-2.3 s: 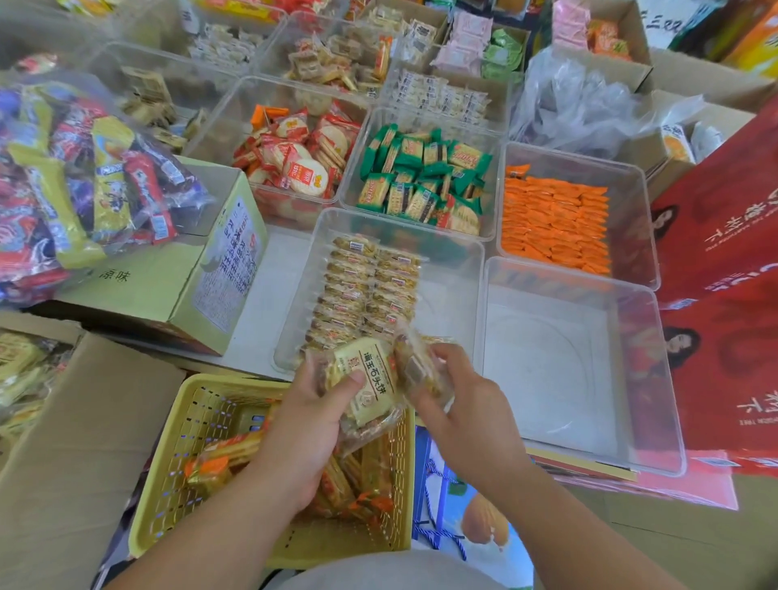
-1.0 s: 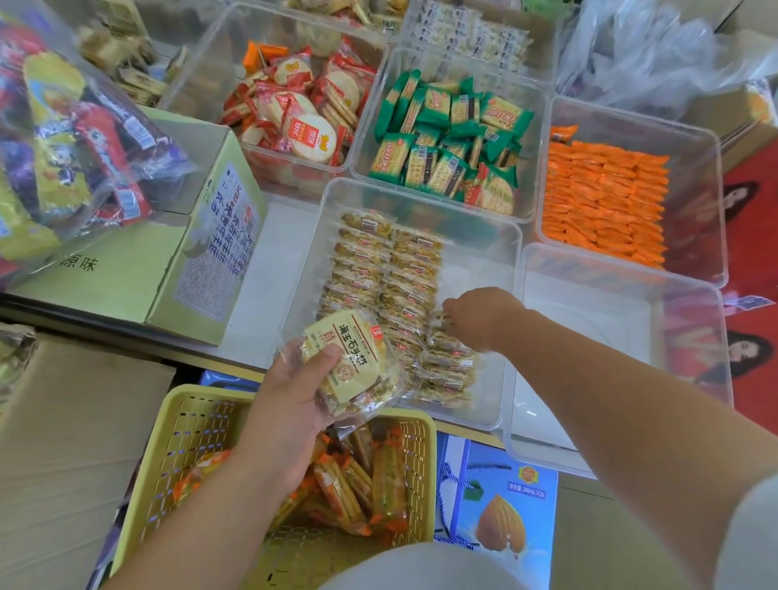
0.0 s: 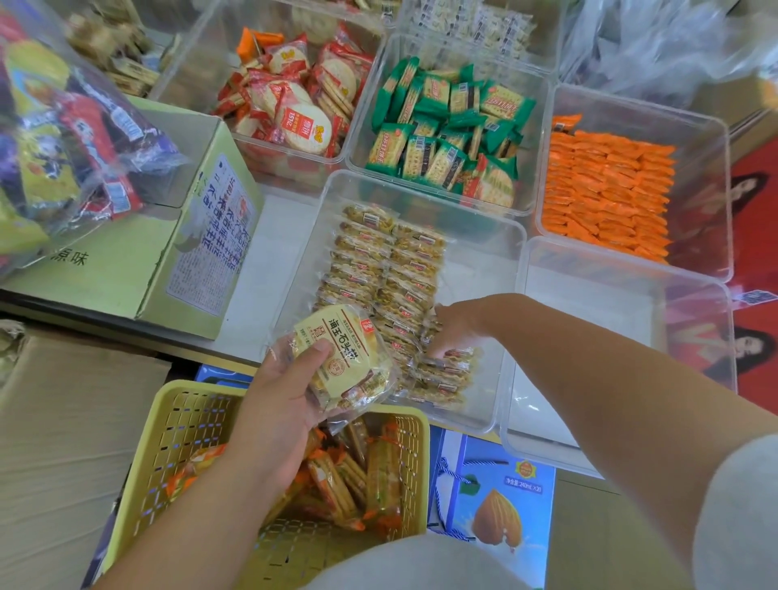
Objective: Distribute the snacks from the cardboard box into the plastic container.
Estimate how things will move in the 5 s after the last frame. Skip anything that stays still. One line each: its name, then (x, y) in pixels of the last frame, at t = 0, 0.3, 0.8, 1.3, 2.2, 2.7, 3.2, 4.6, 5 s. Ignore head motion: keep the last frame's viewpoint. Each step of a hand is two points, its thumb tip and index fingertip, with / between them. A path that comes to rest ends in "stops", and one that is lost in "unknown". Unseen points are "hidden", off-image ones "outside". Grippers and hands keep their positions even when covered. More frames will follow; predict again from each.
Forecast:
beige cracker packet: (339, 353) (341, 353) (389, 416) (469, 315) (445, 311) (440, 303) (452, 305) stops
beige cracker packet: (359, 392) (361, 397) (371, 482) (358, 401) (354, 376) (365, 372) (440, 392) (462, 276) (439, 281)
left hand: (325, 351)/(325, 330) (331, 352)/(327, 328) (390, 412)/(369, 357) (335, 344)/(342, 335) (326, 342)/(330, 327) (344, 371)/(353, 333) (415, 420)/(441, 340) (281, 300)/(290, 290) (283, 319)/(290, 288)
right hand: (431, 357)/(434, 312) (428, 350)/(445, 327) (426, 450)/(389, 389) (501, 334)/(492, 295) (468, 314)/(464, 321) (425, 296)/(428, 294) (460, 373)/(449, 344) (496, 279)/(479, 271) (469, 289)/(449, 278)

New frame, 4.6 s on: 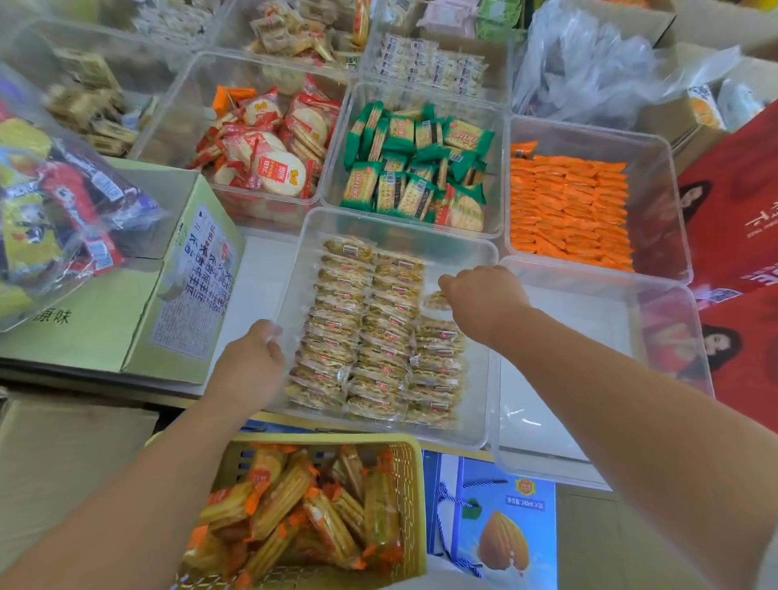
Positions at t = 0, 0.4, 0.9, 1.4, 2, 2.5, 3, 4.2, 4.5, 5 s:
open brown cardboard box: (61, 462) (61, 462) (61, 462) (61, 462) (61, 462) (61, 462) outside outside outside outside
beige cracker packet: (440, 300) (420, 307) (418, 314) (434, 309) stops
left hand: (266, 340)/(275, 328) (269, 358)/(275, 326) (266, 361)/(281, 333) (274, 359)/(274, 337) outside outside outside outside outside outside/(8, 460)
right hand: (473, 300)/(456, 295) (450, 312)/(430, 302) (423, 315)/(425, 304) (408, 377)/(423, 341) outside/(182, 529) outside outside outside outside outside

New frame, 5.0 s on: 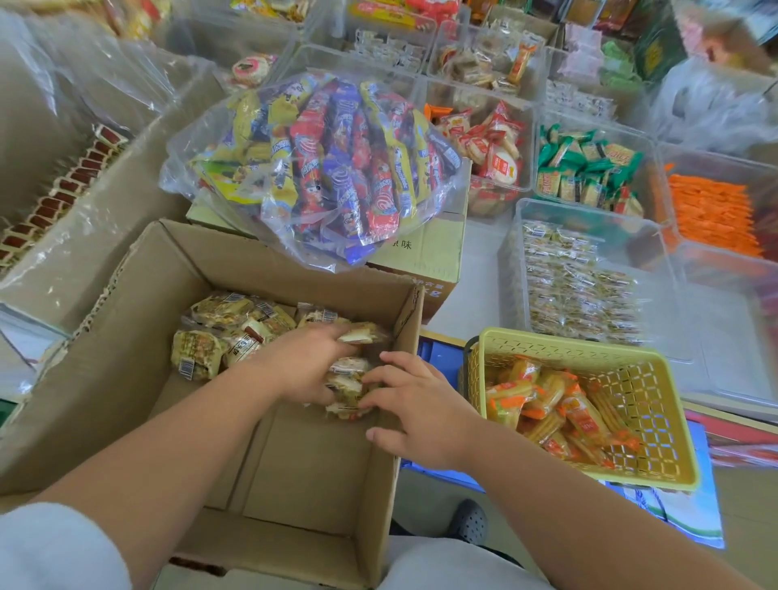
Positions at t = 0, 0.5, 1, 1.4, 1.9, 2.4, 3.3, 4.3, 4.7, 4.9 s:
open brown cardboard box: (225, 401) (239, 414) (383, 381) stops
bunch of beige cracker packets: (349, 367) (404, 377) (733, 483) outside outside outside (582, 281) (564, 301) (581, 281) (608, 281)
beige cracker packet: (362, 335) (419, 323) (745, 429) (750, 370) outside outside (672, 245) (592, 274) (599, 277) (602, 277)
left hand: (334, 397)/(357, 343) (413, 426)/(400, 345) (748, 532)/(721, 452) outside outside outside (589, 299)/(581, 271) (572, 314)/(549, 282) (582, 298)/(585, 257) (607, 307)/(617, 263)
right hand: (365, 429)/(357, 402) (487, 377)/(488, 314) (753, 437)/(740, 383) (771, 391)/(773, 378) outside outside (691, 241)/(669, 231) (616, 276)/(606, 276) (611, 279)/(608, 274) (632, 274)/(614, 260)

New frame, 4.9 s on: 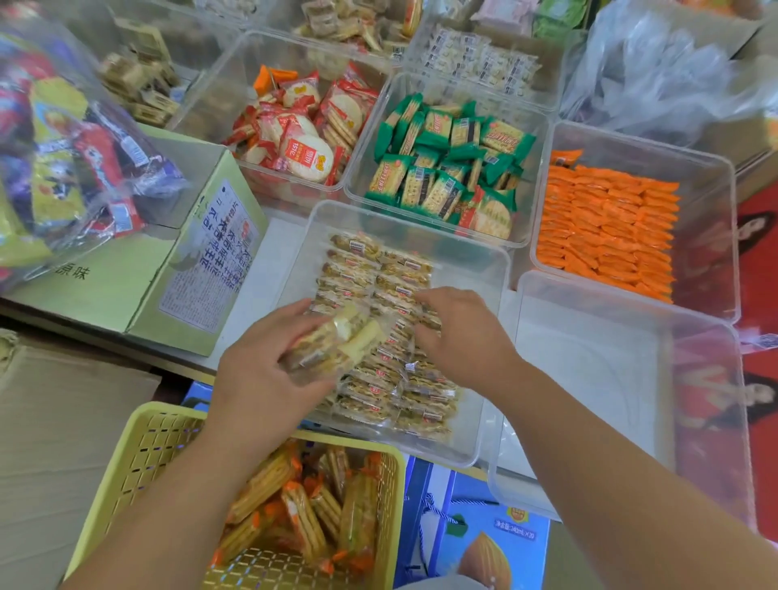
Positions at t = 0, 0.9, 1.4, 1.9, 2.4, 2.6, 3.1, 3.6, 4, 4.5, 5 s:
bunch of beige cracker packets: (334, 342) (346, 385) (381, 390) (394, 365) (379, 351) (339, 346) (345, 349) (334, 340) (372, 369) (421, 409) (458, 272)
beige cracker packet: (431, 309) (450, 307) stops
beige cracker packet: hidden (464, 380) (428, 372) (428, 351) (430, 321) (457, 276) (438, 285) (434, 297) (451, 293) stops
left hand: (337, 377)/(331, 320) (349, 394)/(346, 379) (363, 342)/(394, 351) (439, 379)/(407, 347) (378, 357)/(373, 356) (347, 352)/(337, 348) (353, 360)/(342, 339) (346, 351)/(336, 332) (351, 401)/(368, 364) (410, 423)/(420, 386) (336, 365)/(268, 299)
right hand: (419, 322)/(413, 297) (500, 385)/(491, 359) (445, 384)/(445, 362) (396, 405)/(423, 318) (434, 339)/(424, 303) (469, 285)/(455, 265) (454, 295)/(453, 298) (434, 285)/(439, 295) (420, 399)/(393, 336) (440, 424)/(420, 391) (494, 273)/(470, 264)

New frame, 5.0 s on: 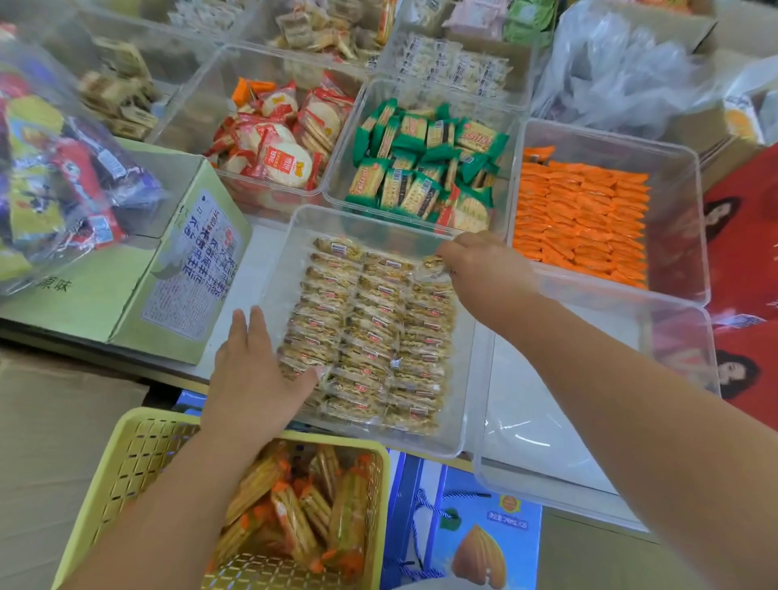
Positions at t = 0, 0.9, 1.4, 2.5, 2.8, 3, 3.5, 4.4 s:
open brown cardboard box: (49, 450) (49, 450) (49, 450) (49, 450) (49, 450) (49, 450) (49, 450) outside
left hand: (321, 365)/(251, 303) (323, 358)/(253, 305) (324, 360)/(256, 307) (323, 362)/(269, 305) (210, 460)/(196, 396) (56, 530)/(41, 480) outside outside
right hand: (471, 267)/(447, 260) (389, 298)/(426, 253) (388, 288)/(434, 258) (380, 327)/(418, 301) (257, 439)/(299, 390) (133, 500)/(179, 425) outside outside

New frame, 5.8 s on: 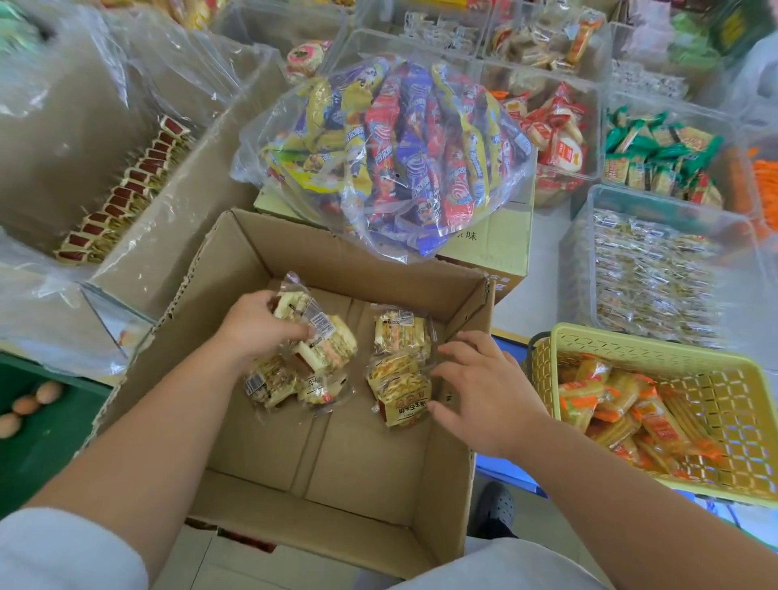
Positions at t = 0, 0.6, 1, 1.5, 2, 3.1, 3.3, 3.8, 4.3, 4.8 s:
open brown cardboard box: (310, 389) (319, 385) (312, 388) (282, 396) stops
bunch of beige cracker packets: (306, 335) (288, 397) (308, 359) (454, 366) (638, 377) (638, 332) (638, 340) (669, 346) (718, 348) (744, 363)
beige cracker packet: hidden hidden hidden (529, 360) (750, 367) (666, 302) (643, 315) (689, 306) stops
beige cracker packet: hidden hidden hidden hidden hidden hidden hidden (692, 324) (729, 324) (739, 346)
left hand: (313, 341)/(296, 314) (284, 408)/(281, 387) (305, 370)/(300, 340) (488, 389)/(440, 347) (624, 369)/(642, 366) (647, 340)/(626, 323) (646, 347)/(629, 325) (671, 354)/(649, 329) (707, 351)/(707, 331) (767, 360)/(715, 335)
right hand: (426, 399)/(429, 372) (423, 400)/(428, 373) (415, 399)/(419, 361) (533, 370)/(539, 355) outside (668, 316)/(667, 296) (646, 329)/(640, 312) (700, 311)/(654, 288) (759, 348)/(751, 320) (724, 376)/(747, 350)

